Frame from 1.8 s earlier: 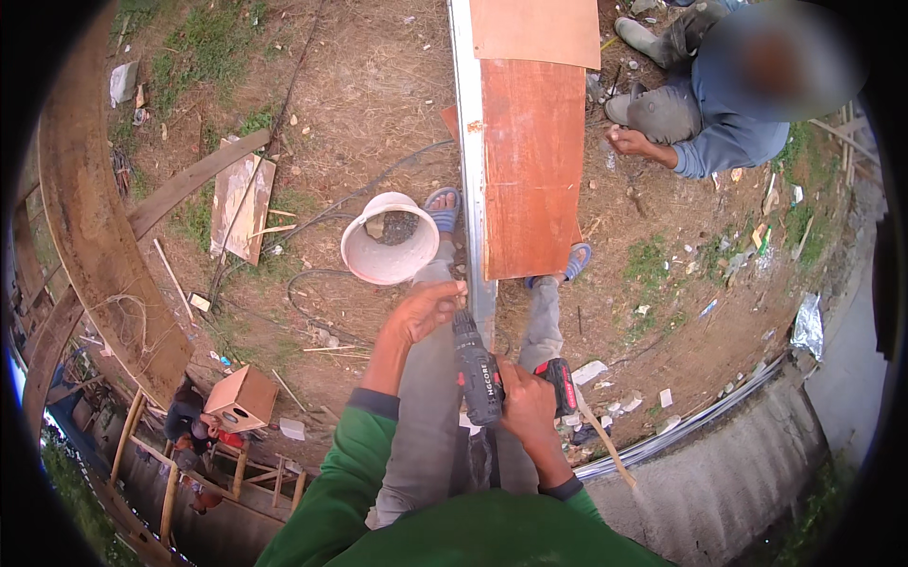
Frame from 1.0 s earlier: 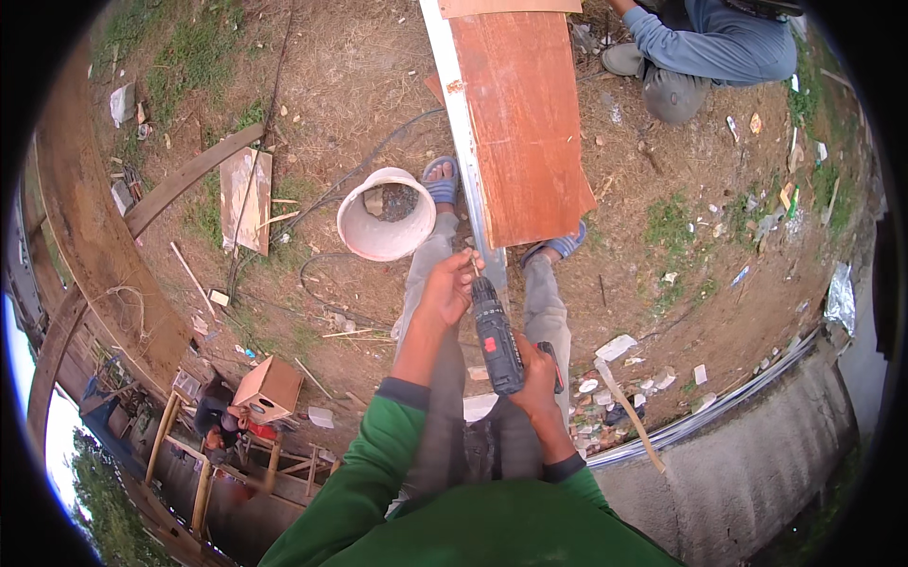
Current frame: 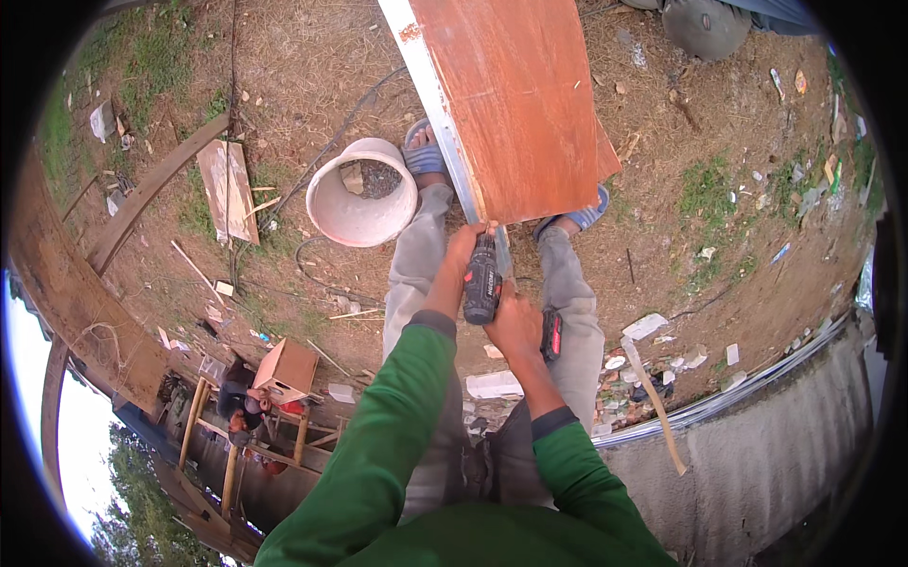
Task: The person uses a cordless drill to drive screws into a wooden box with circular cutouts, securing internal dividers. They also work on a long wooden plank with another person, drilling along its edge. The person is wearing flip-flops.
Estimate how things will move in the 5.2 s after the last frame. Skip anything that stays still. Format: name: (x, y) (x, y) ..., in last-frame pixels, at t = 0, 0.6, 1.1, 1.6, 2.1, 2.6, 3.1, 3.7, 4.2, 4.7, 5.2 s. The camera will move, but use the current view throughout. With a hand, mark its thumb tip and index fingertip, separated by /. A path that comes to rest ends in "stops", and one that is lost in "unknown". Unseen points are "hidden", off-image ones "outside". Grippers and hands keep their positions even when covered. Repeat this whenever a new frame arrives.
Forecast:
black and red cordless drill: (482, 281) (492, 273) (500, 262) (493, 256) (492, 253) (490, 250) stops
left hand: (487, 221)/(496, 225) (468, 219)/(478, 238) (523, 277)/(494, 261) (511, 275)/(492, 259) (510, 272)/(491, 256) (508, 270)/(492, 257) (508, 268)/(486, 254) stops
right hand: (485, 310)/(504, 292) (490, 296)/(504, 285) (499, 289)/(511, 278) (495, 287)/(505, 277) (493, 282)/(503, 273) (491, 280)/(501, 271) (490, 279)/(502, 268) (492, 276)/(503, 267) (495, 276)/(504, 266) stops

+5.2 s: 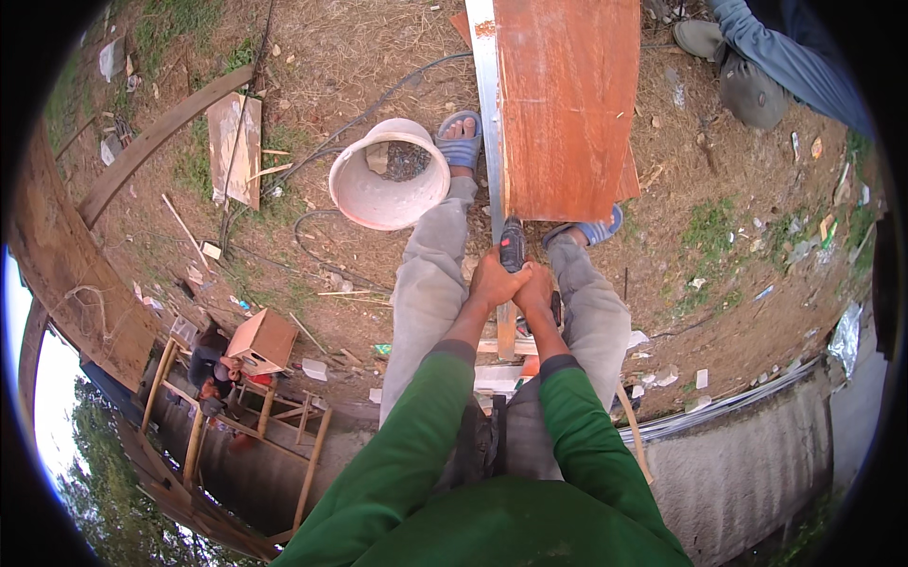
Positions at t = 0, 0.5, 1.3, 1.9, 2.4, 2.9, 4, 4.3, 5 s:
black and red cordless drill: (512, 247) (515, 245) (515, 250) (514, 242) (513, 242) (525, 255) (580, 329) (595, 404) outside
left hand: (527, 268)/(507, 252) (528, 265)/(511, 252) (530, 271)/(509, 255) (533, 261)/(512, 249) (532, 259)/(508, 247) (501, 266)/(501, 265) (404, 314)/(404, 300) (434, 360)/(434, 326) (477, 512)/(495, 480)
right hand: (513, 275)/(521, 265) (513, 273)/(523, 265) (515, 280)/(523, 274) (514, 271)/(522, 265) (522, 263)/(525, 262) (529, 274)/(535, 263) (579, 361)/(590, 340) (595, 431)/(610, 403) outside

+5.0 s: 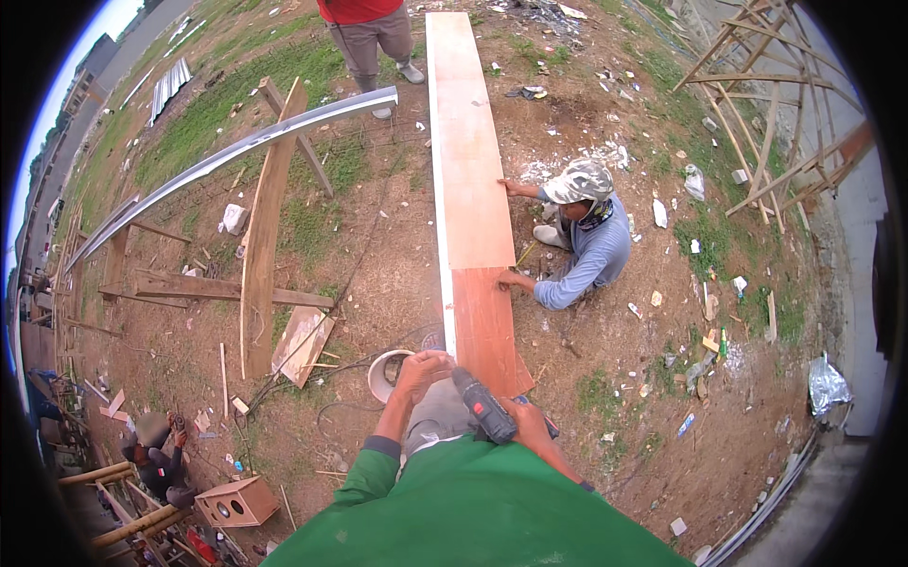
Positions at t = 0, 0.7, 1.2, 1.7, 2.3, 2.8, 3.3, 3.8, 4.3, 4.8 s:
black and red cordless drill: (485, 407) (429, 359) (469, 332) (455, 338) (471, 332) (467, 304) (459, 299) (460, 299) (459, 298) (453, 296)
left hand: (442, 358)/(446, 356) (397, 301)/(405, 302) (406, 283)/(411, 283) (397, 292)/(403, 295) (452, 295)/(466, 301) (475, 301)/(456, 308) (477, 297)/(451, 295) (475, 300)/(454, 297) (474, 298)/(453, 298) (467, 293)/(454, 296)
right hand: (488, 431)/(490, 401) (448, 380)/(443, 349) (493, 328)/(479, 315) (480, 332)/(467, 316) (477, 347)/(481, 322) (468, 313)/(474, 310) (462, 308)/(465, 306) (465, 301)/(467, 307) stops

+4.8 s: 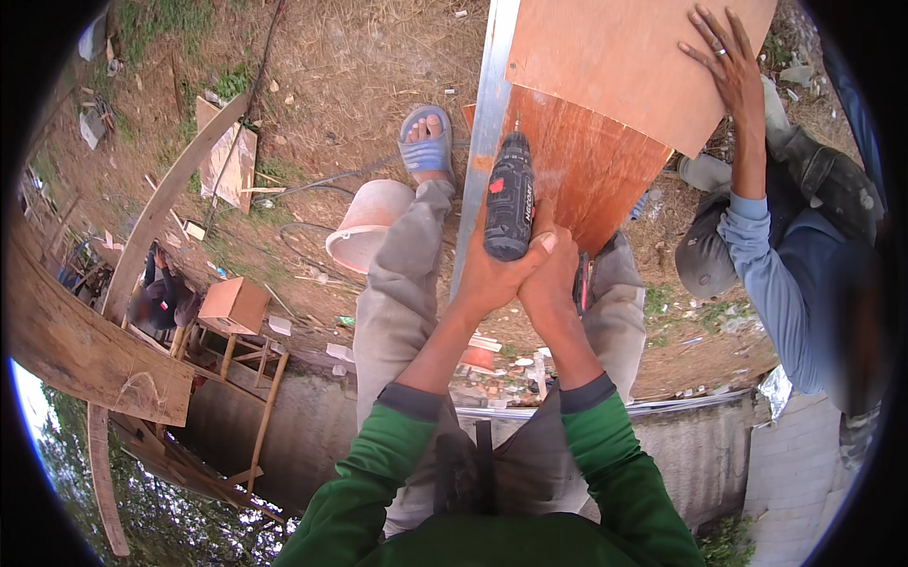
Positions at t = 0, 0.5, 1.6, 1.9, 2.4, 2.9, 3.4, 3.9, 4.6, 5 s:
left hand: (553, 242)/(513, 188) (550, 243)/(517, 191) (554, 247)/(520, 197) (553, 245)/(518, 192) (550, 246)/(518, 194) (547, 245)/(514, 193) (546, 239)/(517, 192) (559, 256)/(518, 202) (522, 226)/(484, 176) (523, 224)/(490, 171)
right hand: (528, 231)/(534, 226) (523, 226)/(528, 222) (522, 227)/(533, 222) (518, 224)/(532, 216) (516, 226)/(531, 216) (516, 223)/(528, 217) (517, 222)/(529, 217) (523, 238)/(536, 217) (510, 230)/(527, 217) (511, 227)/(526, 216)

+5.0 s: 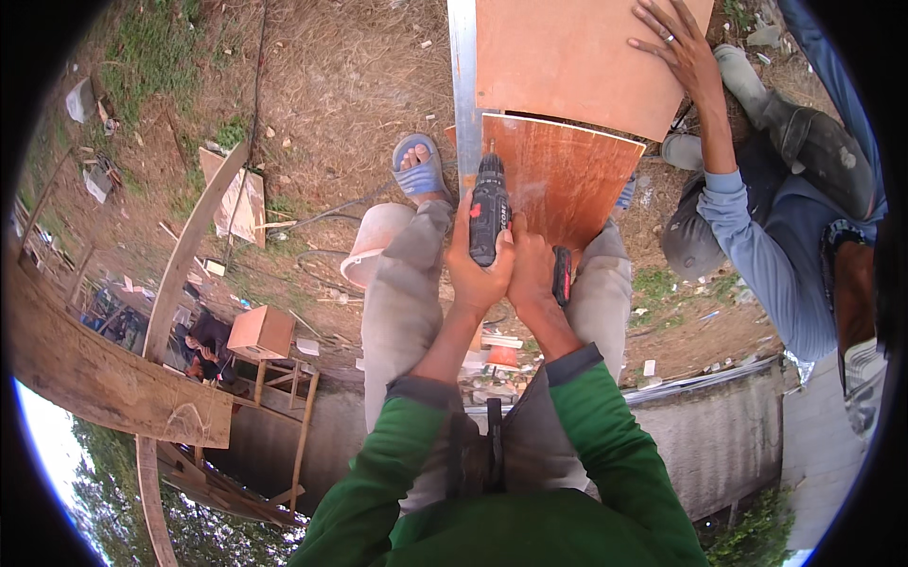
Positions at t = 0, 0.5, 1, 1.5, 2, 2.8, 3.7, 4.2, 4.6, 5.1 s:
black and red cordless drill: (488, 213) (489, 209) (487, 206) (489, 202) (489, 199) (492, 197) (507, 207) (545, 237) (550, 248) (589, 364)
left hand: (506, 237)/(470, 193) (500, 232)/(472, 189) (498, 226)/(469, 185) (508, 223)/(469, 181) (503, 219)/(474, 179) (510, 216)/(473, 181) (480, 217)/(461, 199) (493, 110)/(458, 98) (492, 107)/(451, 94) (457, 335)/(436, 308)
right hand: (500, 238)/(512, 225) (500, 234)/(512, 222) (500, 230)/(511, 222) (502, 225)/(512, 219) (502, 223)/(513, 218) (505, 218)/(518, 215) (521, 241)/(536, 215) (546, 269)/(560, 241) (546, 279)/(556, 251) (592, 388)/(606, 368)

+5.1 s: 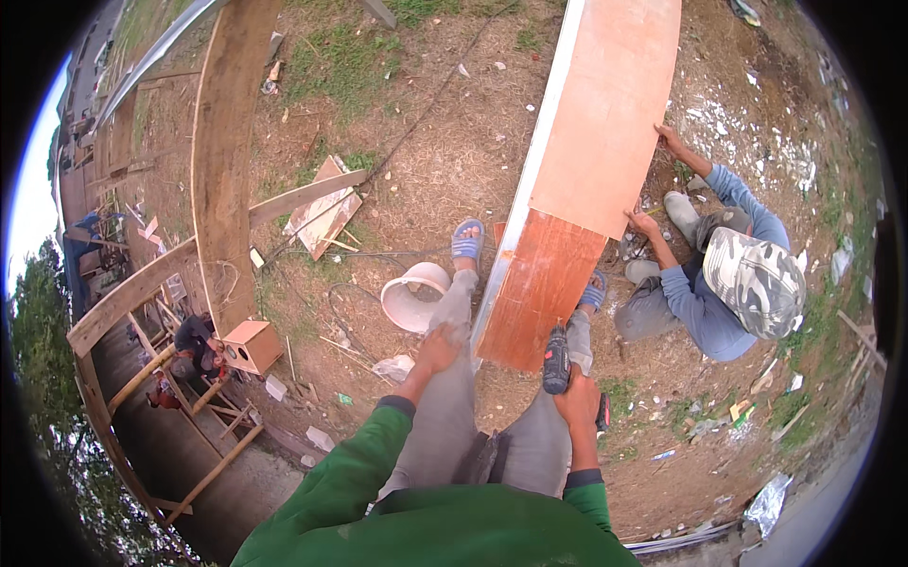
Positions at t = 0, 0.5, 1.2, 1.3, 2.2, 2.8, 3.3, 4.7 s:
black and red cordless drill: (556, 361) (599, 429) (630, 444) (639, 439) (484, 402) (411, 386) hidden hidden
left hand: (461, 344)/(450, 325) (403, 329)/(407, 318) (482, 448)/(483, 441) (480, 452)/(480, 444) (450, 428)/(449, 422) (357, 429)/(361, 423) (344, 420)/(354, 414) (240, 341)/(244, 343)
right hand: (557, 382)/(568, 369) (581, 447)/(592, 443) (626, 456)/(629, 458) (631, 453)/(633, 454) (542, 406)/(547, 406) (417, 396)/(420, 398) (315, 369)/(315, 369) (184, 284)/(186, 281)

